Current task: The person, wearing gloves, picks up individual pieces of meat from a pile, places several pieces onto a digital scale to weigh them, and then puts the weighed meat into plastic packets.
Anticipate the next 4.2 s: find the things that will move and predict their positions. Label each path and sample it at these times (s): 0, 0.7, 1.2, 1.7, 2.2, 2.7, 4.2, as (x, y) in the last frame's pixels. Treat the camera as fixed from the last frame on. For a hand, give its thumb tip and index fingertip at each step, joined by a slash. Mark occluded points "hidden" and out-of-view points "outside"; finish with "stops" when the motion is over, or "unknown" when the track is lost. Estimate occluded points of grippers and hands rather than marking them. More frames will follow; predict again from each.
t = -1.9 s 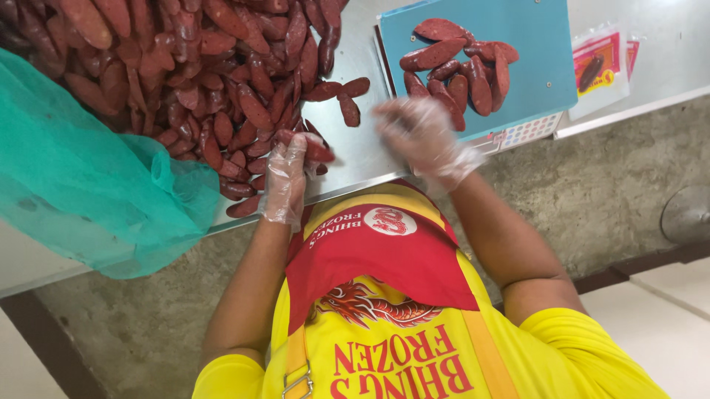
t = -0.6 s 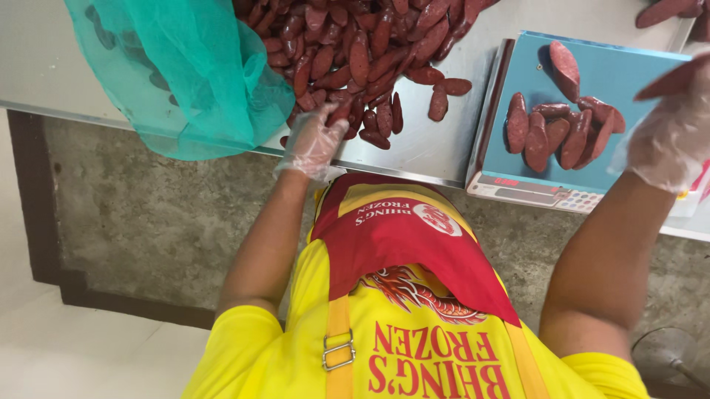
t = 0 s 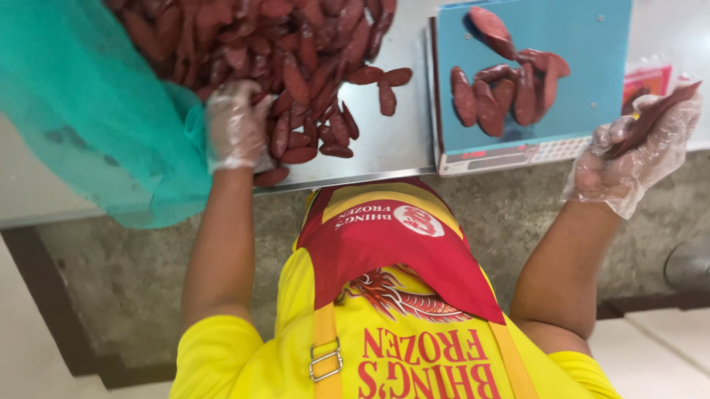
long red sausage slice: (652, 117) (634, 171) (594, 167) (374, 142) (329, 122) hidden hidden
left hand: (274, 105)/(259, 93) (432, 49)/(426, 34) (351, 109)/(349, 108) (377, 132)/(384, 130) (340, 120)/(338, 119) (281, 108)/(253, 97) (398, 150)/(405, 146)
right hand: (682, 113)/(676, 94) (671, 165)/(671, 153) (619, 153)/(615, 154) (387, 153)/(378, 119) (478, 55)/(481, 30) (474, 42)/(468, 21) (408, 178)/(409, 145)

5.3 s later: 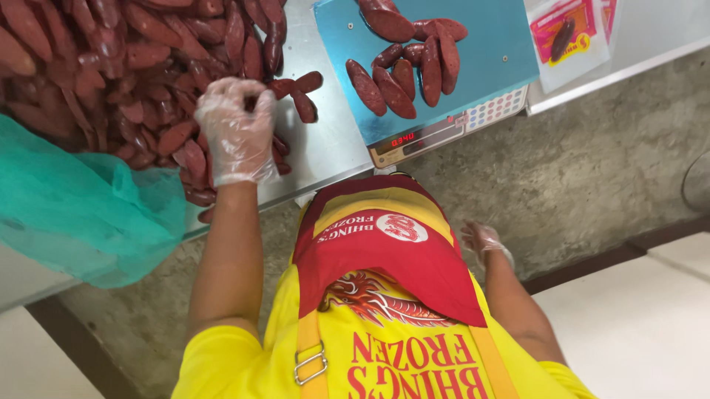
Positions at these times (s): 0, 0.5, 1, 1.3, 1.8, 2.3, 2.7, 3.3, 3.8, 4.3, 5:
oval red sausage slice: (389, 24) (389, 24) (370, 23) (388, 30) (472, 61) (479, 66) (385, 81) hidden hidden hidden hidden
large bunch of red sausage slices: (408, 69) (408, 69) (408, 69) (408, 69) (408, 69) (408, 69) (408, 69) (408, 69) (365, 84) (379, 73) (354, 79)
left hand: (265, 92)/(257, 90) (303, 126)/(301, 121) (288, 177)/(290, 176) (233, 141)/(230, 131) (227, 94)/(220, 89) (306, 60)/(293, 53) (299, 100)/(297, 87) (241, 141)/(228, 131) (345, 63)/outside (369, 35)/(369, 9) (358, 92)/(315, 65)
right hand: (464, 215)/(461, 218) (424, 151)/(423, 154) (370, 45)/(380, 18) (379, 39)/(399, 39) (455, 62)/(467, 78) (485, 66)/(489, 82) (392, 87)/(384, 73) (385, 24)/(382, 10) (382, 124)/(406, 28) (397, 72)/(394, 33) (377, 70)/(379, 56)

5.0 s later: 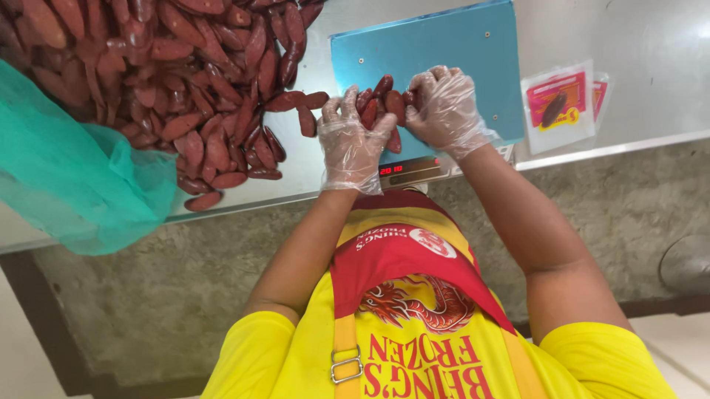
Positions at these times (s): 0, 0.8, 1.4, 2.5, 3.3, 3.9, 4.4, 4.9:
large bunch of red sausage slices: (386, 106) (425, 110) (462, 91) (419, 92) (408, 74) (639, 26) outside outside
left hand: (388, 118)/(353, 89) (343, 120)/(334, 93) (431, 102)/(426, 68) (392, 104)/(389, 88) (379, 76)/(372, 68) (580, 43)/outside outside (415, 88)/(414, 85)
right hand: (407, 102)/(412, 89) (436, 70)/(439, 65) (459, 75)/(463, 80) (421, 96)/(424, 97) (423, 72)/(409, 72) (569, 60)/(543, 33) (683, 14)/outside outside

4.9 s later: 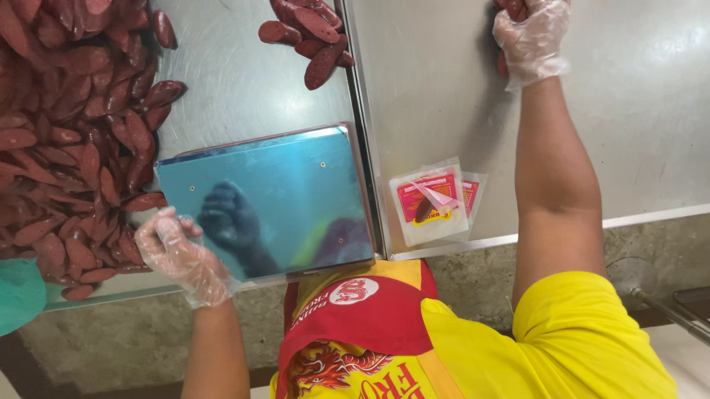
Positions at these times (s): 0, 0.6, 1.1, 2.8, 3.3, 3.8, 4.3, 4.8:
large bunch of red sausage slices: (514, 17) (504, 29) (505, 49) hidden hidden hidden outside outside
left hand: (168, 222)/(169, 217) (201, 234)/(189, 227) (218, 323)/(203, 327) (311, 329)/(296, 324) (324, 321)/(311, 321) (322, 317)/(311, 315) (311, 314)/(300, 309) (256, 319)/(248, 317)
right hand: (511, 7)/outside (492, 49)/(513, 3) (485, 53)/(504, 24) unknown

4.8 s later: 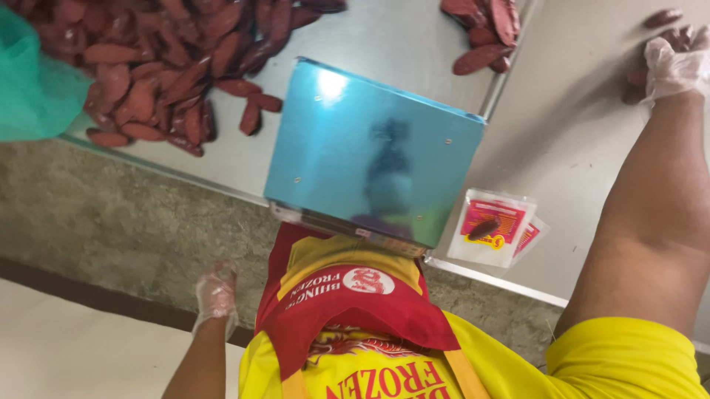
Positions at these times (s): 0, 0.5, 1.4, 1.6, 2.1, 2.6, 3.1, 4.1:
small bunch of red sausage slices: hidden hidden (169, 85) (184, 112) (190, 105) (299, 128) (296, 120) (296, 120)
small bunch of red sausage slices: hidden hidden (162, 98) (171, 97) (177, 119) (226, 103) (285, 123) (285, 123)
left hand: (239, 264)/(228, 259) (149, 176)/(148, 171) (187, 118)/(190, 108) (191, 109)/(195, 105) (202, 146)/(204, 140) (251, 121)/(247, 105) (281, 81)/(287, 49) (75, 136)/(75, 126)
right hand: (645, 24)/(671, 12) (311, 76)/(305, 56) (217, 92)/(217, 69) (228, 121)/(235, 100) (227, 121)/(233, 111) (328, 124)/(340, 113) (390, 145)/(413, 114) (194, 130)/(180, 109)

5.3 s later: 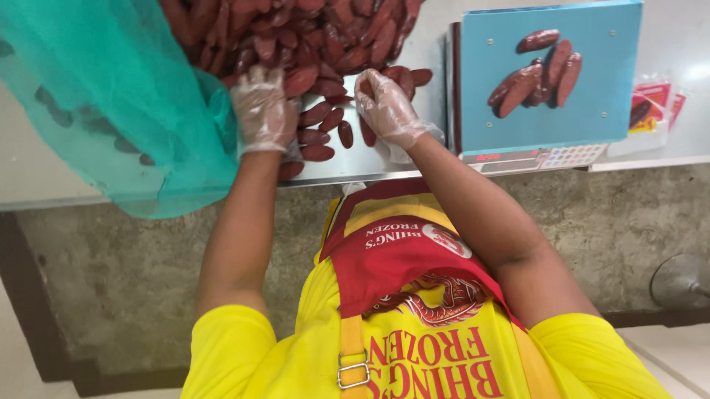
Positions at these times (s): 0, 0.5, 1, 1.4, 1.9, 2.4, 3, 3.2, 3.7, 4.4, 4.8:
handful of red sausage slices: (266, 82) (369, 97) (359, 79) (489, 59) (566, 69) stops
slender red sausage slice: hidden hidden hidden (599, 93) (599, 93) (599, 93) (599, 93) (599, 93) (594, 96) (627, 101) (642, 131)
left hand: (295, 102)/(278, 74) (363, 111)/(362, 86) (359, 94)/(352, 72) (480, 86)/(490, 50) (298, 110)/(295, 102) (261, 124)/(254, 117) (304, 101)/(302, 96) (307, 106)/(304, 100) (298, 127)/(298, 119) (364, 122)/(357, 111) (382, 112)/(373, 110)
right hand: (357, 93)/(356, 86) (565, 76)/(565, 59) (629, 110)/(643, 74) (562, 96)/(575, 57) (639, 108)/(670, 85) (642, 80)/(669, 62) (656, 107)/(686, 88) (651, 102)/(678, 84) (582, 113)/(602, 70) (645, 80)/(633, 91) (662, 115)/(650, 121)

